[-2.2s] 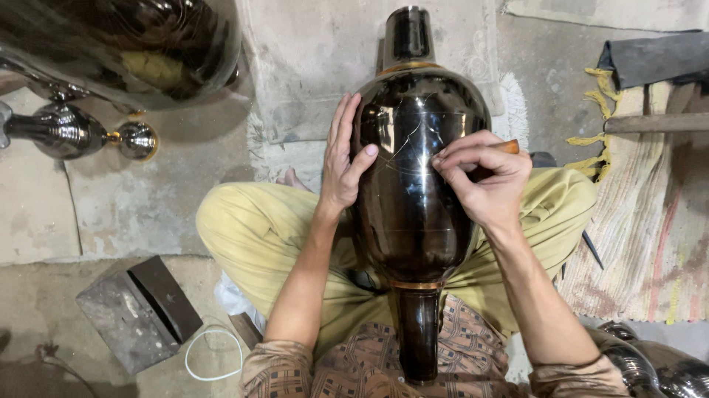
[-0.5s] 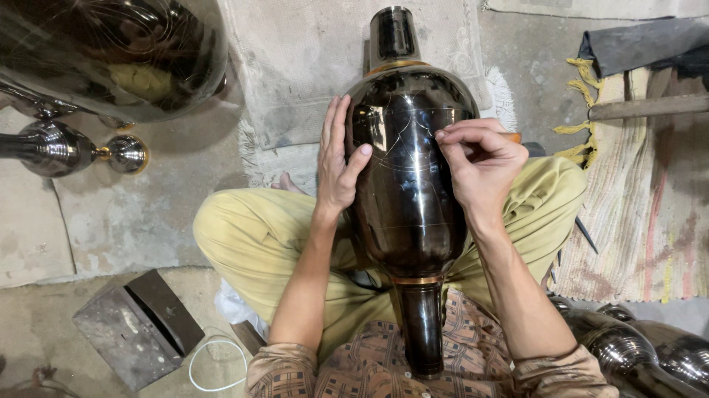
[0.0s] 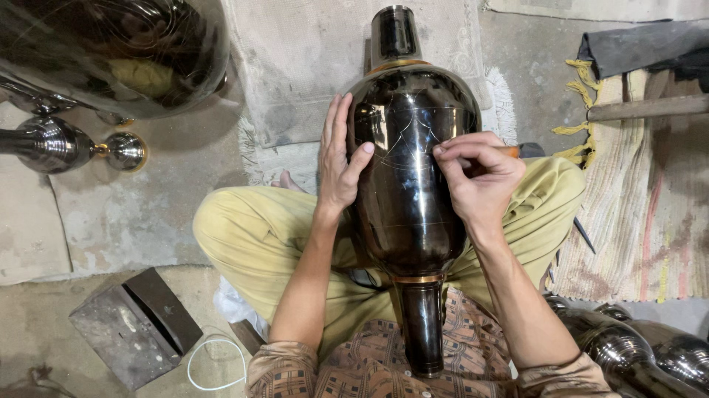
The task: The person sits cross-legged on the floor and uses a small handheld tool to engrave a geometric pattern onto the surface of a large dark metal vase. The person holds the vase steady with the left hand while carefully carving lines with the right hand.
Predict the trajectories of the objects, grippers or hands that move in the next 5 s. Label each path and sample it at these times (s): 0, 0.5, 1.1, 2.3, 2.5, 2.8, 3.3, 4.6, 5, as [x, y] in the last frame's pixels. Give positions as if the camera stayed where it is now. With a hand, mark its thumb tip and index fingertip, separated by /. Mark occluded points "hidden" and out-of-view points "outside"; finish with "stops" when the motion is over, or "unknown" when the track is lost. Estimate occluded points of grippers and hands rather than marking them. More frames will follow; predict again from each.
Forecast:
orange-handled engraving tool: [489, 151] [484, 161] [466, 106] [466, 108] [466, 110] [470, 114] [475, 127] [488, 124] [486, 128]
right hand: [442, 152]/[442, 153] [442, 164]/[439, 166] [424, 120]/[422, 119] [427, 125]/[419, 121] [428, 129]/[422, 127] [429, 131]/[425, 132] [430, 142]/[431, 143] [444, 122]/[445, 121] [441, 129]/[443, 130]

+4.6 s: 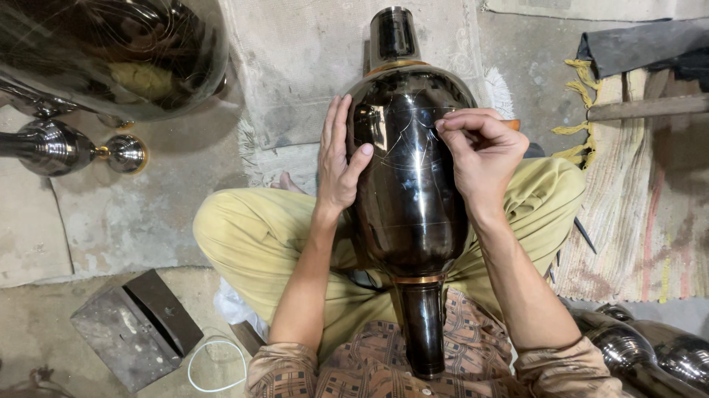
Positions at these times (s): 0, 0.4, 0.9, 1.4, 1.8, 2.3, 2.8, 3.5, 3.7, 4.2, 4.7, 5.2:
large dark metal vase with copper bands: [413, 177] [412, 176] [412, 177] [411, 178] [411, 178] [412, 176] [411, 177] [410, 179] [404, 181] [403, 187] [413, 187] [414, 185]
orange-handled engraving tool: [489, 125] [487, 130] [486, 132] [485, 137] [485, 138] [485, 141] [480, 150] [526, 139] [488, 151] [495, 149] [485, 124] [469, 102]
right hand: [444, 124]/[446, 123] [441, 131]/[443, 131] [440, 132]/[441, 134] [441, 135]/[441, 136] [440, 139]/[440, 141] [443, 144]/[441, 144] [436, 153]/[436, 155] [510, 118]/[503, 126] [480, 129]/[469, 149] [468, 143]/[477, 124] [451, 133]/[461, 93] [426, 125]/[424, 112]

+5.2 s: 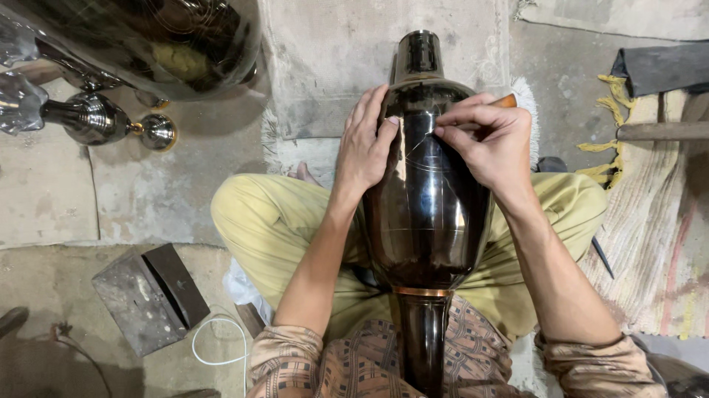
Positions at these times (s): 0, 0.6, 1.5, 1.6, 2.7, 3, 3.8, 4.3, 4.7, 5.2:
orange-handled engraving tool: [485, 111] [483, 120] [484, 125] [483, 123] [490, 138] [493, 147] [511, 144] [512, 143] [510, 145] [507, 154]
right hand: [440, 130]/[439, 117] [441, 135]/[437, 126] [441, 140]/[438, 132] [440, 138]/[438, 129] [447, 154]/[444, 148] [450, 162]/[449, 158] [463, 144]/[469, 138] [464, 140]/[468, 133] [465, 144]/[467, 138] [460, 154]/[462, 151]

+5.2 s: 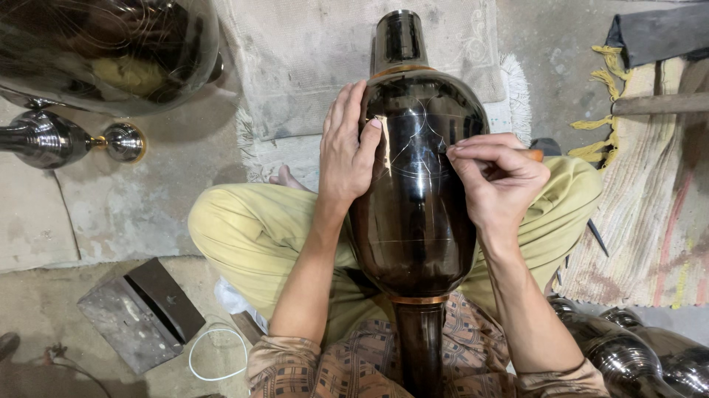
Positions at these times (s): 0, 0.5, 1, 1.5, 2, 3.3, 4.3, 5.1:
orange-handled engraving tool: [508, 154] [503, 163] [500, 165] [481, 111] [479, 114] [492, 133] [509, 134] [508, 137]
right hand: [456, 154]/[457, 151] [451, 164]/[454, 161] [451, 167]/[451, 167] [436, 129]/[430, 122] [435, 128]/[429, 124] [443, 152]/[441, 148] [457, 134]/[462, 128] [457, 136]/[460, 130]

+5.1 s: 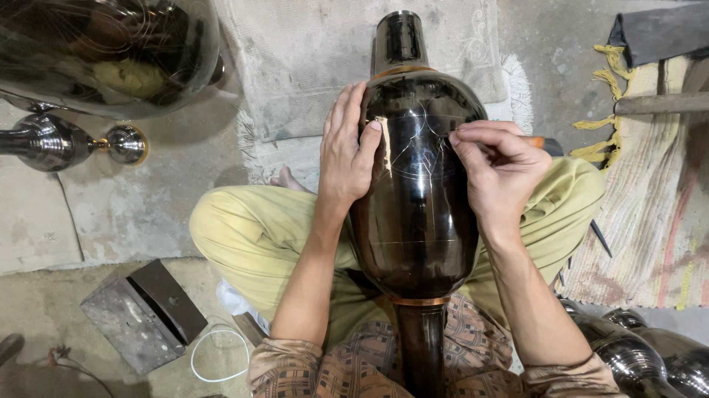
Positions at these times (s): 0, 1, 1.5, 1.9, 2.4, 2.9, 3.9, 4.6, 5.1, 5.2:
orange-handled engraving tool: [510, 140] [505, 155] [500, 158] [500, 161] [512, 200] hidden hidden [510, 122] [534, 135] [525, 132]
left hand: [373, 120]/[358, 82] [374, 121]/[358, 82] [375, 122]/[359, 81] [375, 121]/[359, 82] [375, 120]/[356, 81] [378, 117]/[360, 80] [378, 118]/[360, 80] [333, 131]/[332, 105] [344, 119]/[328, 86] [364, 111]/[349, 77]
right hand: [458, 139]/[461, 133] [453, 153]/[453, 152] [449, 158]/[451, 158] [448, 163]/[448, 161] [485, 170]/[490, 168] [492, 164]/[493, 176] [529, 185]/[520, 224] [491, 115]/[484, 130] [497, 135]/[510, 103] [490, 137]/[521, 89]

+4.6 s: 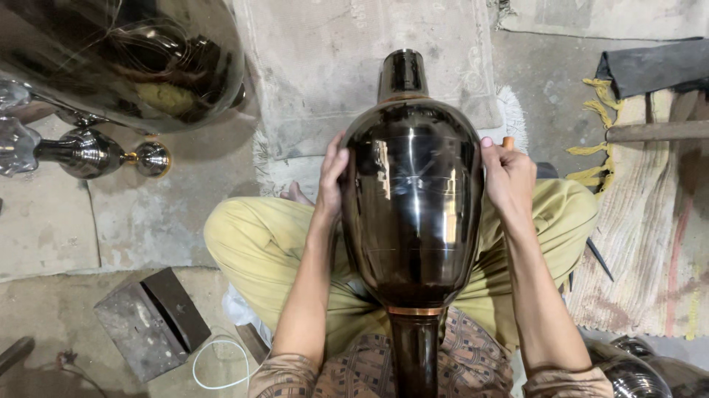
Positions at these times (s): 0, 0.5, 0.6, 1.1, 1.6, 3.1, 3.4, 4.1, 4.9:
orange-handled engraving tool: [506, 148] [526, 158] [516, 155] [478, 135] [476, 140] [481, 147] [484, 155] [485, 158] [488, 167]
left hand: [343, 150]/[343, 128] [353, 140]/[340, 111] [371, 134]/[359, 104] [383, 133]/[372, 103] [381, 132]/[369, 102] unknown
right hand: [489, 141]/[483, 155] [492, 158]/[503, 130] [484, 159]/[511, 117] [432, 151]/[432, 132] [432, 151]/[431, 148] [436, 159]/[438, 164] [437, 166]/[442, 171] [438, 167]/[440, 169] [441, 177]/[446, 180]

